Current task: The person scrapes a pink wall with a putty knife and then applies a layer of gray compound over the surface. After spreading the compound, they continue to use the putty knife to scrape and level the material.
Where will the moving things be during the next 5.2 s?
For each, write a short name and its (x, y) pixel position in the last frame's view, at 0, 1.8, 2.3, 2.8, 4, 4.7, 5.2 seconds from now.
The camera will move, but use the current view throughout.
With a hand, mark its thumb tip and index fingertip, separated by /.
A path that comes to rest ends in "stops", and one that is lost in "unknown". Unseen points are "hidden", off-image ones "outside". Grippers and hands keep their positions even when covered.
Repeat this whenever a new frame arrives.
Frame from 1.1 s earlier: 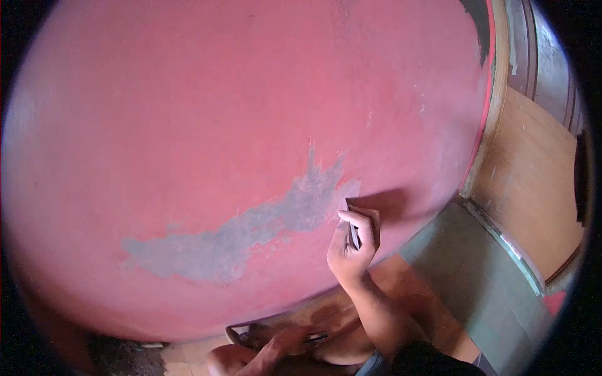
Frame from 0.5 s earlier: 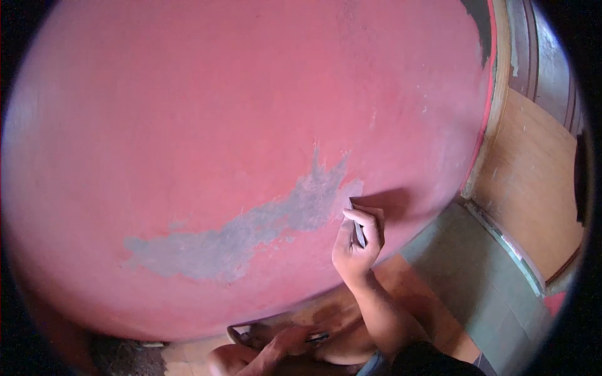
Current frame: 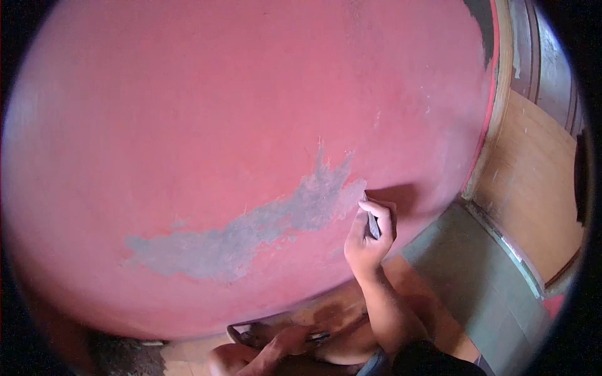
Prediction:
metal putty knife: (373, 216) hidden (360, 215) (341, 199) hidden (338, 218) (358, 195)
small black and silver device: (319, 337) hidden (317, 357) (307, 351) hidden (293, 317) (298, 318)

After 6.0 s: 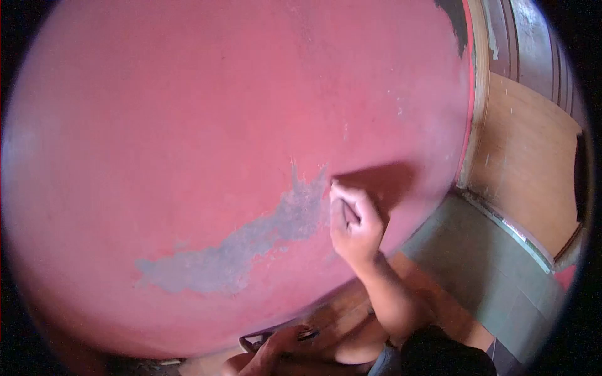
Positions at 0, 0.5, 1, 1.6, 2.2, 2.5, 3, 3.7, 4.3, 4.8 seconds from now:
metal putty knife: (348, 207) (352, 218) (351, 215) (353, 211) (355, 203) (354, 205) (343, 221) (353, 211) (344, 217) (340, 221)
right hand: (335, 194)/(336, 187) (343, 204)/(340, 200) (340, 199)/(339, 197) (340, 196)/(341, 194) (341, 193)/(342, 191) (341, 195)/(341, 191) (333, 204)/(334, 203) (341, 201)/(340, 198) (335, 205)/(334, 202) (331, 212)/(329, 204)

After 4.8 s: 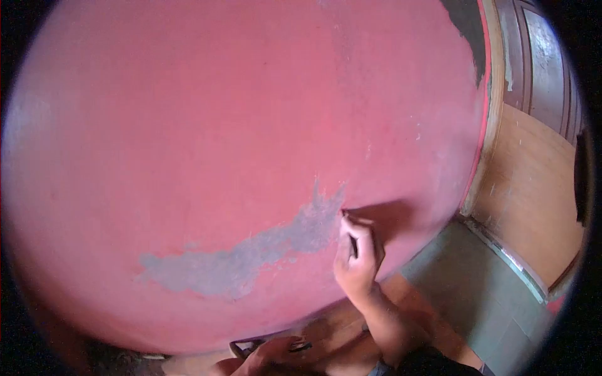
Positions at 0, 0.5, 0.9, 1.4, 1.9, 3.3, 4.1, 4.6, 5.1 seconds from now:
metal putty knife: (353, 237) (358, 235) (358, 233) (356, 238) (359, 235) (356, 232) (370, 235) (364, 244) (365, 241)
right hand: (345, 228)/(344, 219) (348, 226)/(347, 216) (347, 226)/(348, 217) (351, 226)/(349, 217) (346, 228)/(346, 218) (350, 230)/(356, 227) (363, 228)/(362, 218) (358, 234)/(358, 228) (361, 232)/(362, 221)

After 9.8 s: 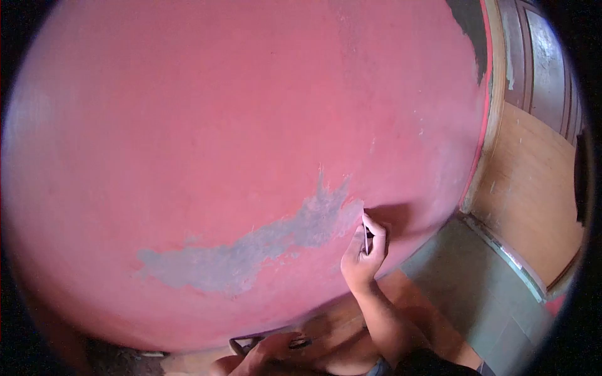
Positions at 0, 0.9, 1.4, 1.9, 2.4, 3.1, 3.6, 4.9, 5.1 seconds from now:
metal putty knife: (368, 234) (364, 237) (368, 236) (382, 225) (368, 238) (365, 240) (369, 236) stops
left hand: (301, 353)/(302, 333) (302, 353)/(304, 334) (302, 353)/(302, 332) (301, 354)/(302, 334) (301, 351)/(302, 334) (302, 352)/(306, 338) (302, 350)/(300, 336) outside outside
right hand: (363, 227)/(363, 215) (358, 231)/(360, 219) (364, 228)/(364, 219) (374, 221)/(375, 210) (364, 229)/(365, 219) (360, 233)/(361, 222) (362, 229)/(364, 220) stops

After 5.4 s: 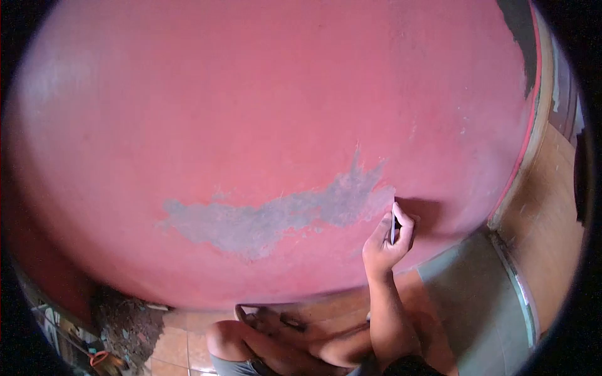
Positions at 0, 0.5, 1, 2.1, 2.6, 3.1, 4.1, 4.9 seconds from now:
metal putty knife: (395, 222) (398, 222) (390, 225) hidden hidden hidden (388, 227) (400, 207)
left hand: outside (322, 358)/(324, 354) (296, 336)/(307, 323) (266, 328)/(281, 309) (261, 330)/(277, 309) (257, 332)/(274, 309) (250, 330)/(268, 313) (308, 330)/(318, 320)
right hand: (392, 215)/(395, 203) (395, 210)/(397, 203) (385, 215)/(389, 205) (386, 210)/(389, 204) (382, 214)/(385, 209) (382, 211)/(384, 205) (383, 214)/(387, 206) (389, 196)/(391, 190)

